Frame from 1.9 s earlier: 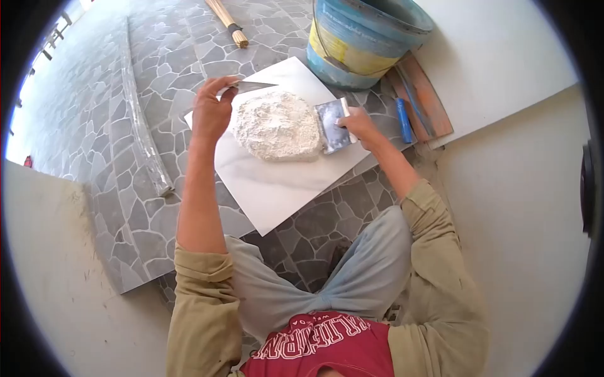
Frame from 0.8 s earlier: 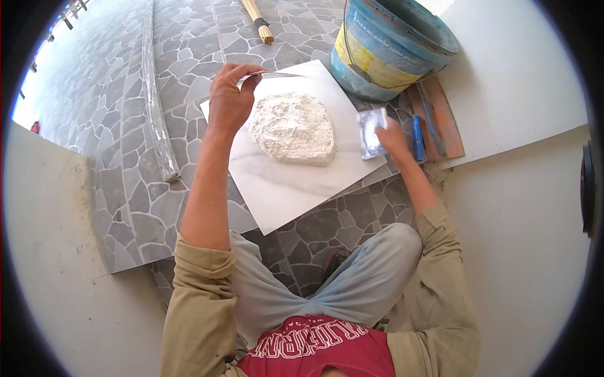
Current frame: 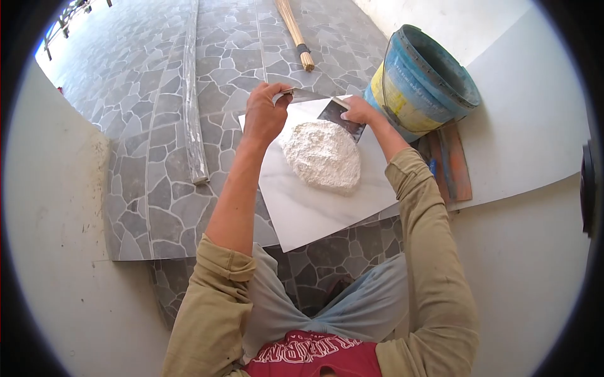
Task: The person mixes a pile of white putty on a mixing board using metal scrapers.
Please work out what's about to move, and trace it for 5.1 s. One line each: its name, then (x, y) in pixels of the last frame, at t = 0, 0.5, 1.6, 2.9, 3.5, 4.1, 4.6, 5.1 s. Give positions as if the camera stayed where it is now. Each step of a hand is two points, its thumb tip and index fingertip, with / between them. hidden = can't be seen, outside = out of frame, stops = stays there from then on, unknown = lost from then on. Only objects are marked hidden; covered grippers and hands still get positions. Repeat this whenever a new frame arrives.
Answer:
large metal scraper with wooden grip: (304, 95) (305, 104) (316, 100) (307, 98) (304, 93) (300, 92) (306, 98) (308, 100)
small metal scraper with wooden grip: (342, 119) (346, 120) (355, 186) (344, 153) (339, 137) (312, 144) (330, 167) (354, 172)
left hand: (288, 96)/(288, 90) (293, 104)/(295, 98) (303, 102)/(303, 94) (293, 99)/(292, 92) (288, 96)/(287, 88) (284, 95)/(284, 87) (290, 100)/(291, 94) (295, 99)/(295, 94)
right hand: (343, 113)/(343, 103) (351, 115)/(349, 107) (366, 185)/(366, 178) (355, 149)/(358, 145) (348, 133)/(348, 128) (334, 147)/(324, 146) (352, 162)/(342, 163) (367, 170)/(365, 162)

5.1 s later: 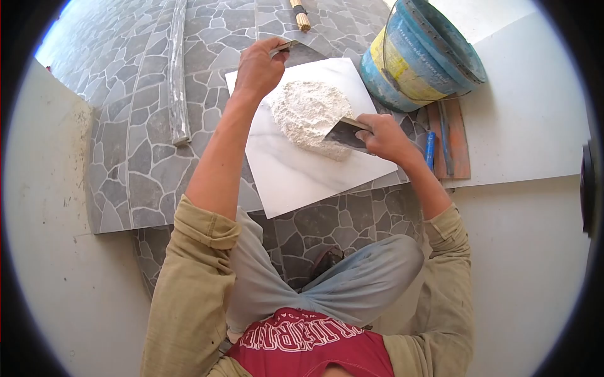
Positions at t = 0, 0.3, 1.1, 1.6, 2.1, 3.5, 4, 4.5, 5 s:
large metal scraper with wooden grip: (300, 53) (298, 50) (299, 50) (306, 57) (323, 83) (300, 78) (303, 53) (311, 81) (304, 82)
small metal scraper with wooden grip: (348, 134) (352, 106) (341, 102) (359, 119) (357, 97) (366, 86) (349, 91) (335, 100) (317, 111)
left hand: (286, 51)/(286, 47) (282, 50)/(282, 45) (280, 50)/(281, 45) (289, 55)/(289, 48) (312, 79)/(316, 74) (296, 65)/(295, 64) (284, 50)/(291, 46) (294, 73)/(304, 73) (291, 85)/(306, 83)
right hand: (363, 132)/(361, 124) (365, 103)/(367, 99) (362, 103)/(352, 102) (373, 121)/(366, 119) (360, 85)/(362, 86) (375, 85)/(379, 82) (362, 104)/(363, 99) (351, 110)/(350, 109) (342, 118)/(340, 117)

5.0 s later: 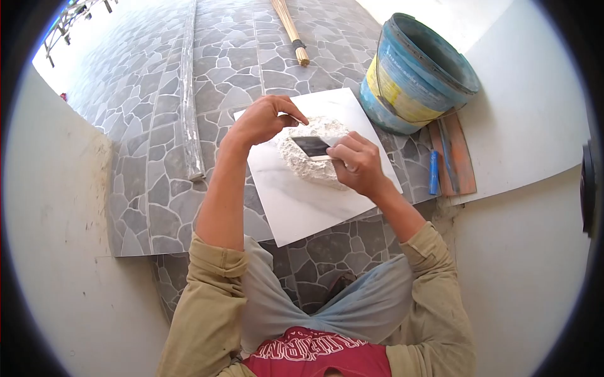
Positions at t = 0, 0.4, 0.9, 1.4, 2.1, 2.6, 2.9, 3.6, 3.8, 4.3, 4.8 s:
large metal scraper with wooden grip: (300, 121) (307, 128) (253, 131) (275, 121) (283, 116) (327, 109) (315, 105) (291, 116) (269, 91) (264, 78) (266, 79)
small metal scraper with wooden grip: (313, 147) (340, 143) (355, 133) (364, 125) (346, 134) (356, 125) (377, 111) (368, 114) (373, 123) (378, 110) (392, 140)
left hand: (289, 124)/(302, 121) (297, 124)/(312, 122) (244, 122)/(243, 116) (269, 111)/(272, 106) (273, 104)/(273, 99) (318, 99)/(322, 93) (306, 95)/(308, 86) (283, 101)/(285, 98) (260, 80)/(264, 79) (248, 72)/(253, 67) (249, 72)/(252, 68)
right hand: (336, 152)/(334, 151) (346, 138)/(352, 137) (363, 127)/(370, 128) (368, 121)/(364, 117) (354, 129)/(358, 126) (359, 118)/(356, 129) (384, 109)/(380, 112) (374, 118)/(380, 116) (385, 115)/(389, 97) (386, 114)/(388, 126) (396, 138)/(396, 128)

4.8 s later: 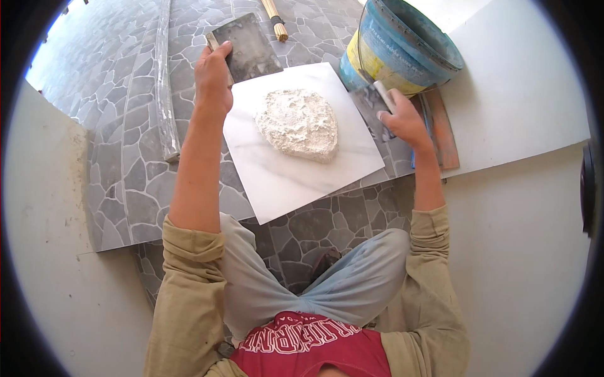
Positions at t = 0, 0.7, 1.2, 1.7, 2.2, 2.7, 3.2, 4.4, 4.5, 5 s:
large metal scraper with wooden grip: (245, 49) (257, 52) (245, 50) (245, 50) (238, 48) (241, 51) (235, 48) stops
small metal scraper with wooden grip: (375, 111) (339, 129) (319, 92) (310, 102) (302, 89) (288, 110) (298, 92) (288, 101) (281, 91) (299, 98)
left hand: (227, 42)/(231, 39) (249, 45)/(246, 46) (239, 45)/(234, 46) (229, 45)/(227, 45) (229, 45)/(225, 44) stops
right hand: (379, 109)/(379, 100) (358, 129)/(345, 121) (339, 92)/(325, 90) (327, 97)/(318, 99) (316, 88)/(309, 90) (310, 103)/(296, 107) (316, 87)/(303, 89) (310, 91)/(291, 93) (302, 89)/(286, 91) (311, 93)/(307, 93)

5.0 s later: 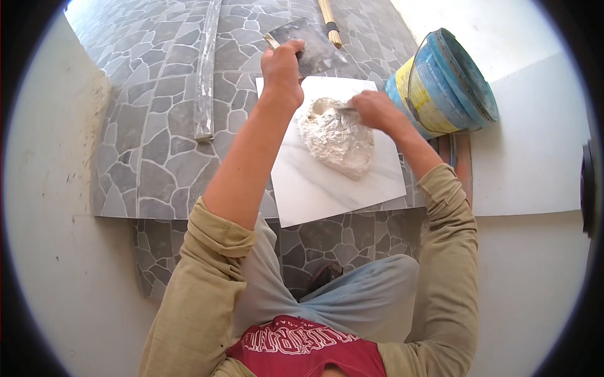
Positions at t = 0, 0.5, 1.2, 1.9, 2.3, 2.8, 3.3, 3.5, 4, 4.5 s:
small metal scraper with wooden grip: (347, 112) (337, 114) (330, 103) (342, 123) (338, 137) (329, 120) (378, 114) (376, 145) (372, 122) (360, 119)
right hand: (360, 110)/(355, 109) (354, 116)/(350, 114) (348, 104)/(336, 101) (363, 110)/(350, 112) (354, 123)/(355, 128) (340, 113)/(344, 118) (395, 127)/(387, 121) (375, 143)/(368, 133) (391, 129)/(379, 124) (378, 121)/(367, 114)

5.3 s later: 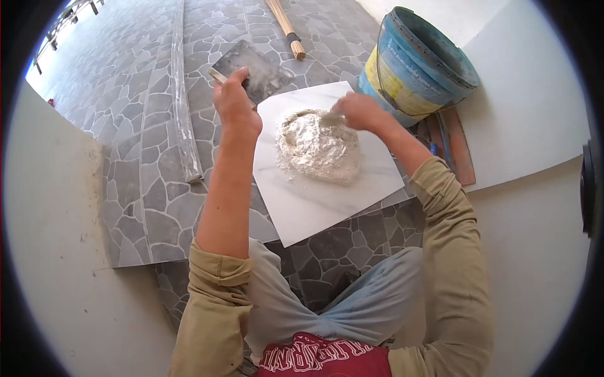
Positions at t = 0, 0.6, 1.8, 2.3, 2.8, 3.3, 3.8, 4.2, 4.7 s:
small metal scraper with wooden grip: (332, 120) (336, 123) (300, 125) (311, 124) (323, 131) (345, 128) (332, 130) (321, 129) (342, 128)
right hand: (349, 118)/(338, 113) (351, 113)/(340, 112) (323, 112)/(307, 114) (329, 113)/(312, 115) (339, 118)/(328, 122) (367, 128)/(354, 126) (349, 127)/(339, 122) (337, 121)/(327, 119) (356, 121)/(344, 116)

